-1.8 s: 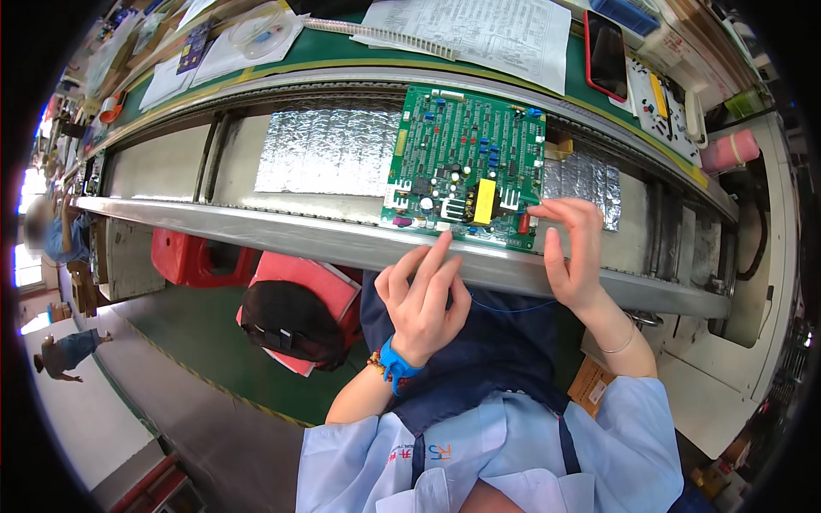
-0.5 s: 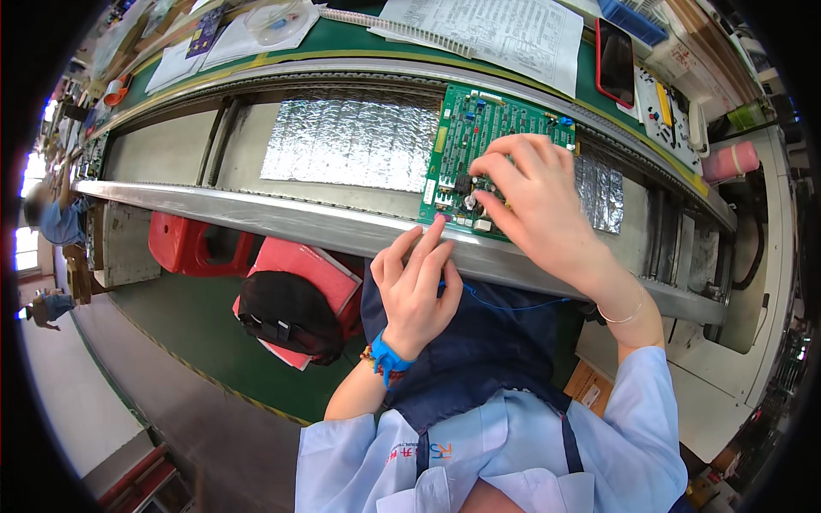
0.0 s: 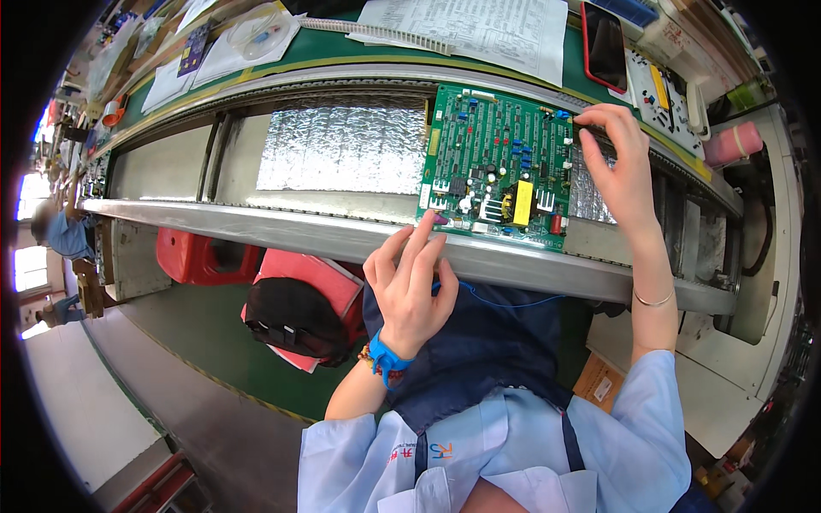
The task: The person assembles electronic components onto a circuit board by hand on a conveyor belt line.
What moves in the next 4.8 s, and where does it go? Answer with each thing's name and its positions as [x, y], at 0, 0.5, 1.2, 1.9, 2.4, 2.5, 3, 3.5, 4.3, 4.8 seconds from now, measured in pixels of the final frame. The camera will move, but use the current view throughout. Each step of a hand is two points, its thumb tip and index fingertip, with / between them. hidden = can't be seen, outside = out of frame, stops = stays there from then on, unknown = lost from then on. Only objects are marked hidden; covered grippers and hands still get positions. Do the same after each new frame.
green circuit board with yellow transformer: [496, 164] [519, 164] [534, 165] [543, 170] [551, 173] [552, 173] [529, 171] [523, 169] [530, 170] [536, 173]
left hand: [437, 260]/[441, 238] [436, 235]/[442, 197] [434, 217]/[452, 174] [498, 220]/[522, 185] [500, 212]/[522, 175] [488, 220]/[513, 184] [466, 254]/[465, 223] [460, 254]/[463, 226] [453, 254]/[463, 228] [449, 254]/[461, 227]
right hand: [584, 138]/[583, 124] [604, 136]/[604, 123] [608, 139]/[609, 128] [615, 155]/[613, 157] [604, 168]/[600, 178] [602, 168]/[599, 178] [574, 173]/[586, 184] [568, 186]/[579, 179] [596, 144]/[600, 151] [605, 148]/[605, 122]

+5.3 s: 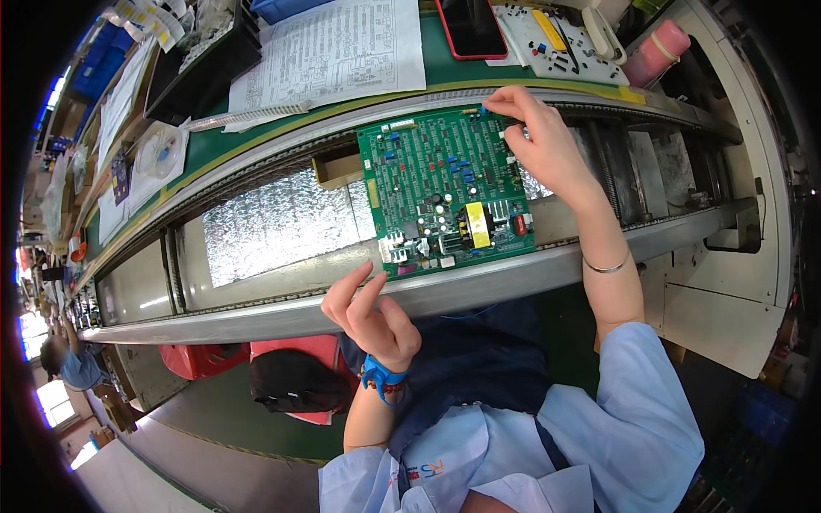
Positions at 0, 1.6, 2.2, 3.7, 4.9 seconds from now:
green circuit board with yellow transformer: [446, 187] [473, 190] [488, 186] [457, 190] [386, 213]
right hand: [514, 126]/[501, 101] [496, 142]/[478, 124] [494, 141]/[473, 115] [536, 162]/[537, 155] [444, 141]/[437, 131]

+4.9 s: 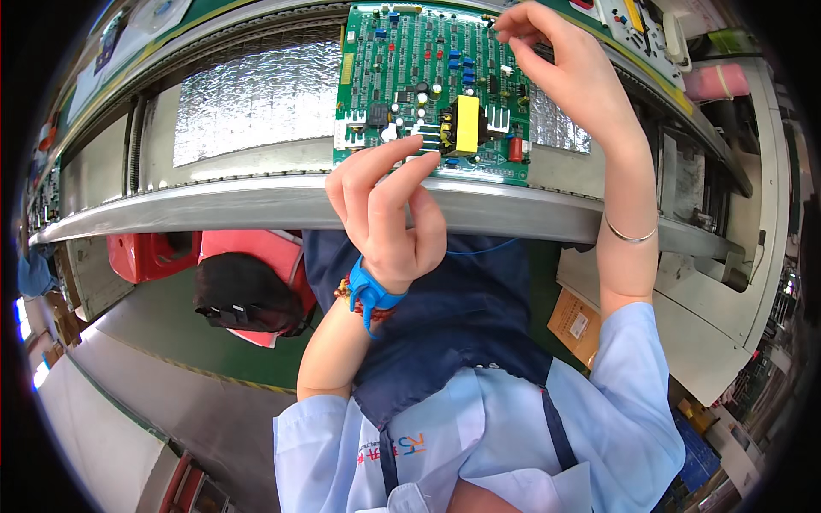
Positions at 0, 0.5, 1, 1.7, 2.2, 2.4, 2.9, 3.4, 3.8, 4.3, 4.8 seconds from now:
green circuit board with yellow transformer: [435, 90] [446, 90] [454, 91] [476, 96] [487, 101] [492, 102] [503, 106] [512, 107] [523, 109] [534, 114] [539, 115]
left hand: [411, 184]/[433, 153] [406, 185]/[428, 155] [402, 181]/[420, 151] [401, 177]/[415, 148] [399, 177]/[413, 145] stops
right hand: [517, 47]/[510, 35] [533, 67]/[527, 54] [550, 86]/[543, 75] [517, 60]/[511, 59] [513, 57]/[506, 64] [518, 52]/[513, 63] [520, 60]/[516, 67] [527, 54]/[522, 62] [519, 55]/[509, 60] [539, 48]/[529, 48] [540, 65]/[530, 62]

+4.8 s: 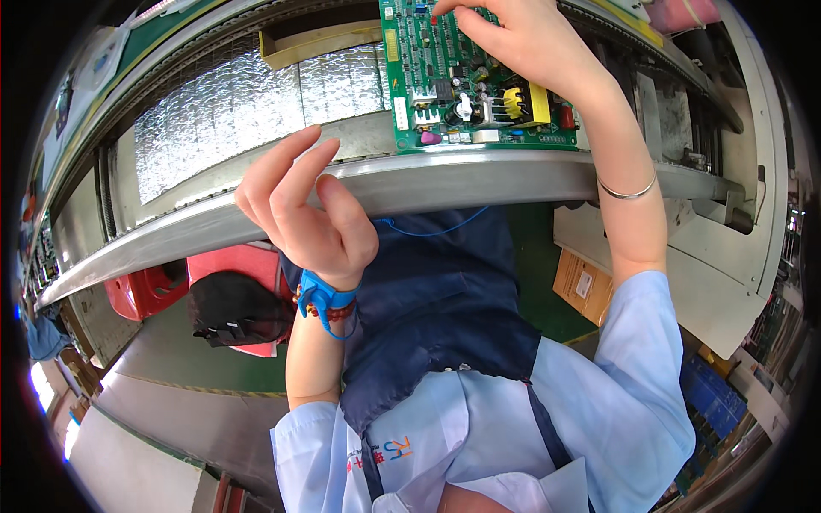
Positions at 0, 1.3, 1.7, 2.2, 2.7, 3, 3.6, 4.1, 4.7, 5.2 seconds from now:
green circuit board with yellow transformer: [477, 67] [510, 61] [516, 55] [528, 63] [537, 67] [537, 67] [599, 79] [656, 105] [679, 118] [690, 125]
left hand: [322, 172]/[324, 138] [330, 181]/[335, 148] [331, 183]/[339, 151] [332, 190]/[341, 154] [322, 185]/[329, 149] [320, 183]/[322, 154] [308, 185]/[316, 155] [309, 183]/[310, 153] unknown
right hand: [465, 13]/[456, 13] outside [521, 41]/[498, 16] [572, 168]/[566, 122] [516, 132]/[497, 77] [361, 146]/[362, 81] [446, 100]/[476, 60] [568, 95]/[593, 81] [619, 104]/[638, 98] [642, 109]/[658, 105]

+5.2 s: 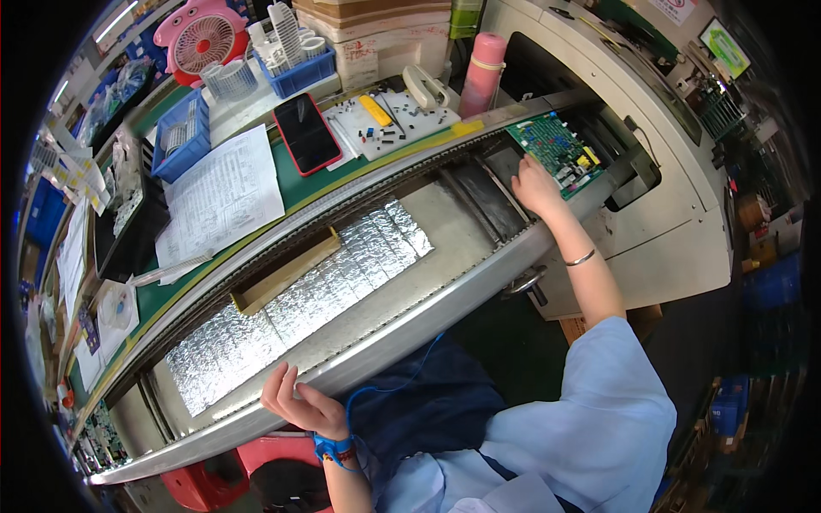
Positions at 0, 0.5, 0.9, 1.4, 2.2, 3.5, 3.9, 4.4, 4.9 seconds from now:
green circuit board with yellow transformer: [555, 151] [591, 131] [595, 127] hidden hidden hidden hidden hidden hidden
green circuit board with yellow transformer: [103, 437] [103, 437] [103, 437] [103, 437] [118, 423] [138, 418] [151, 401] [197, 370] [244, 339]
left hand: [297, 384]/[290, 368] [319, 372]/[310, 357] [321, 366]/[315, 351] [274, 384]/[258, 372] [129, 450]/[124, 452] [146, 449]/[135, 443] [161, 437]/[148, 430] [219, 410]/[200, 403] [315, 366]/[289, 351]
right hand: [513, 178]/[524, 161] [563, 153]/[564, 139] [566, 133]/[568, 126] [351, 287]/[322, 291] [355, 392]/[308, 379] [337, 411]/[296, 398] [322, 409]/[285, 394] [301, 236]/[286, 227] [305, 218]/[299, 217]

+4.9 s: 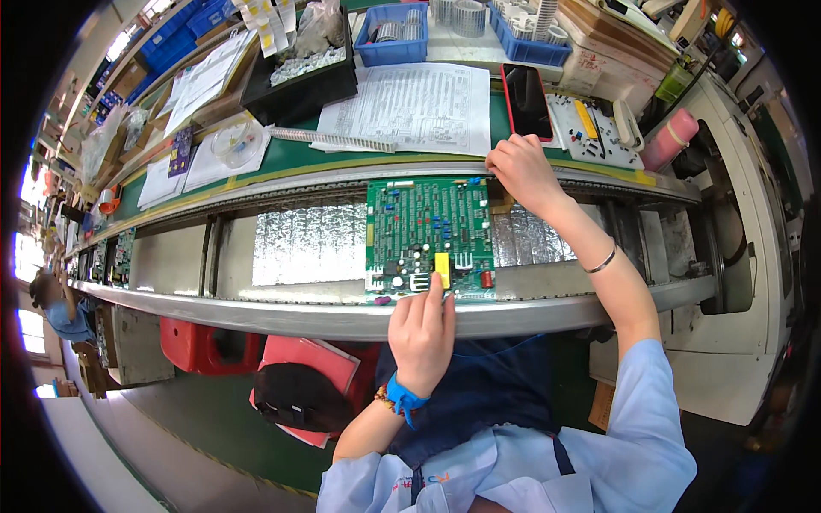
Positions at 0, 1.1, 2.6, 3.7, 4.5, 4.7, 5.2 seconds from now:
green circuit board with yellow transformer: [430, 239] [422, 237] [489, 228] [492, 223] [467, 219] stops
left hand: [446, 298]/[438, 272] [406, 334]/[408, 314] [483, 333]/[493, 309] [528, 327]/[540, 299] [488, 299]/[492, 275] [492, 298]/[490, 272] [479, 324]/[483, 296]
right hand: [495, 167]/[491, 164] [434, 270]/[418, 259] [544, 207]/[540, 196] [529, 244]/[523, 188] [518, 220]/[514, 178] [522, 228]/[516, 191] [540, 280]/[526, 253]

